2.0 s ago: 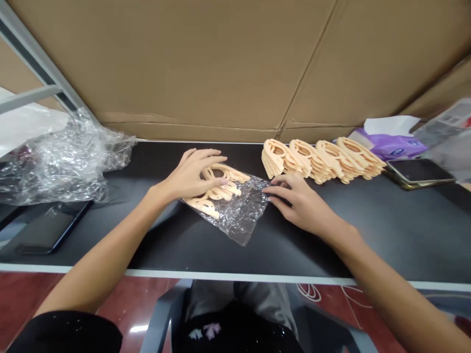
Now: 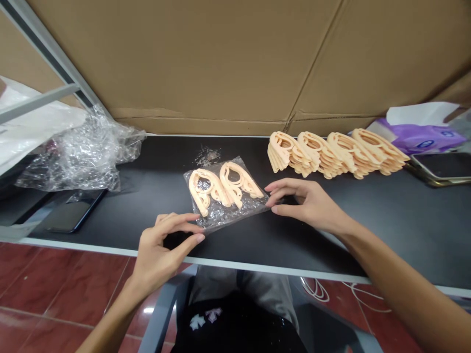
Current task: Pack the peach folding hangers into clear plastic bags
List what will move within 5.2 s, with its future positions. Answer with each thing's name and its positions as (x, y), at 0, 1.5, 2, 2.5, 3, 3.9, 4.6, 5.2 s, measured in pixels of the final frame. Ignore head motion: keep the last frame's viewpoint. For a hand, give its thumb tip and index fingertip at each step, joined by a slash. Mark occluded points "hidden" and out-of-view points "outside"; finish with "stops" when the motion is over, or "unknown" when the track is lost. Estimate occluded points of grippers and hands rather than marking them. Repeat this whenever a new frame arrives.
clear bag of peach hangers: (226, 193) (230, 192) (228, 189) (231, 190) (217, 164) (212, 150) stops
clear plastic bag: hidden hidden hidden hidden hidden (65, 161) (169, 178) (215, 204)
left hand: (199, 232)/(198, 219) (196, 226)/(207, 217) (209, 229)/(216, 215) (209, 227)/(216, 210) (204, 186)/(212, 179) (127, 170)/(120, 149) (160, 214)/(161, 185) (195, 242)/(187, 234)
right hand: (270, 210)/(265, 193) (267, 199)/(258, 201) (267, 201)/(252, 206) (272, 195)/(260, 196) (275, 196)/(265, 196) (269, 204)/(259, 203) (260, 211)/(255, 206) (260, 223)/(254, 228)

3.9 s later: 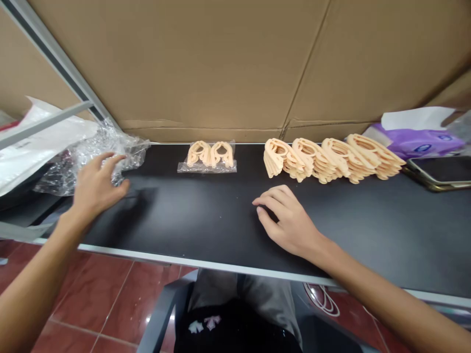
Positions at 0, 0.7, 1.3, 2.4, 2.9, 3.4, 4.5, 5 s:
clear plastic bag: (77, 169) (165, 184) (205, 207) (211, 214) (233, 226) (234, 228) (240, 219) (234, 219)
left hand: (132, 176)/(126, 157) (158, 217)/(160, 190) (191, 244)/(182, 236) (179, 240)/(176, 232) (195, 242)/(197, 246) (193, 232)/(201, 239) (205, 199)/(206, 193) (198, 190)/(194, 187)
right hand: (261, 208)/(252, 207) (252, 215)/(248, 210) (251, 226)/(246, 231) (266, 231)/(262, 233) (289, 273)/(283, 277) (291, 273)/(287, 280) (281, 195)/(284, 197) (282, 195)/(286, 193)

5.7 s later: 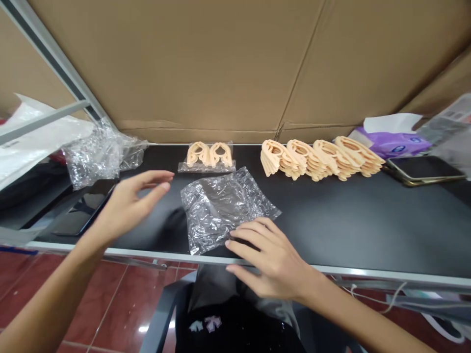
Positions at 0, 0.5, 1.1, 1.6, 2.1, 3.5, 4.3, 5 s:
peach folding hanger: (275, 154) (275, 154) (277, 152) (273, 151) (272, 154) (236, 188) (216, 187) (211, 185)
left hand: (171, 187)/(174, 176) (210, 223)/(217, 196) (228, 205)/(233, 193) (232, 201)/(237, 187) (233, 204)/(239, 190) (221, 185)/(223, 176) (210, 166)/(218, 172) (218, 178)/(222, 176)
right hand: (230, 264)/(229, 248) (266, 223)/(259, 215) (279, 164)/(287, 154) (275, 165)/(289, 151) (269, 170)/(285, 154) (251, 202)/(249, 174) (238, 199)/(241, 192) (260, 173)/(265, 163)

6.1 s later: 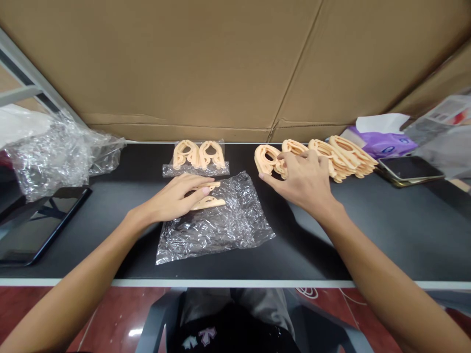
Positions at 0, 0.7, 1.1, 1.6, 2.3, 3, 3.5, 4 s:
peach folding hanger: (269, 160) (270, 160) (281, 153) (257, 207) (211, 228) (195, 234) stops
left hand: (212, 189)/(217, 183) (212, 190)/(216, 182) (213, 192)/(217, 183) (212, 192)/(217, 183) (215, 200)/(216, 188) stops
right hand: (264, 174)/(278, 159) (269, 172)/(284, 152) (289, 160)/(299, 145) (284, 216)/(275, 188) (243, 235)/(233, 197) (268, 172)/(273, 170) (266, 176)/(281, 171) (264, 178)/(279, 170)

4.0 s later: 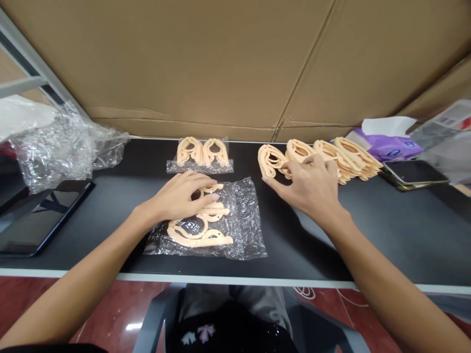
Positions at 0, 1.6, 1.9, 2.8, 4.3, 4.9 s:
clear plastic bag: (212, 221) (211, 222) (211, 223) (211, 228) (204, 233) (205, 236)
peach folding hanger: (206, 194) (206, 197) (206, 198) (206, 201) (201, 203) (198, 202)
peach folding hanger: (273, 160) (279, 214) (261, 226) (197, 230) (177, 238) (172, 239)
right hand: (268, 177)/(283, 170) (306, 229)/(309, 204) (289, 237)/(290, 217) (235, 230)/(232, 211) (227, 234)/(216, 225) (263, 175)/(267, 170)

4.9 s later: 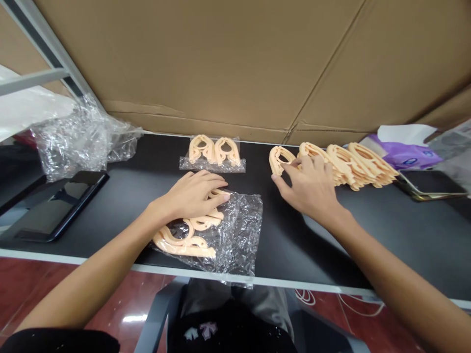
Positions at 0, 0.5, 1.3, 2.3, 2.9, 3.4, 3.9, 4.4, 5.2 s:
peach folding hanger: (210, 199) (211, 199) (209, 200) (210, 201) (200, 199) stops
peach folding hanger: (283, 161) (284, 180) (293, 226) (312, 237) (233, 210) (229, 210) (220, 211) (212, 206) (203, 202)
left hand: (229, 195)/(226, 186) (229, 195)/(226, 186) (223, 194)/(224, 190) (224, 190)/(228, 187) (197, 184)/(205, 185) (198, 184)/(206, 185) (198, 184)/(206, 187) (197, 182)/(207, 186) (202, 197)/(206, 187)
right hand: (277, 176)/(279, 171) (290, 204)/(290, 207) (301, 223)/(302, 202) (326, 258)/(332, 227) (252, 230)/(265, 219) (246, 228)/(252, 205) (239, 230)/(242, 209) (240, 224)/(245, 222) (234, 214)/(230, 220)

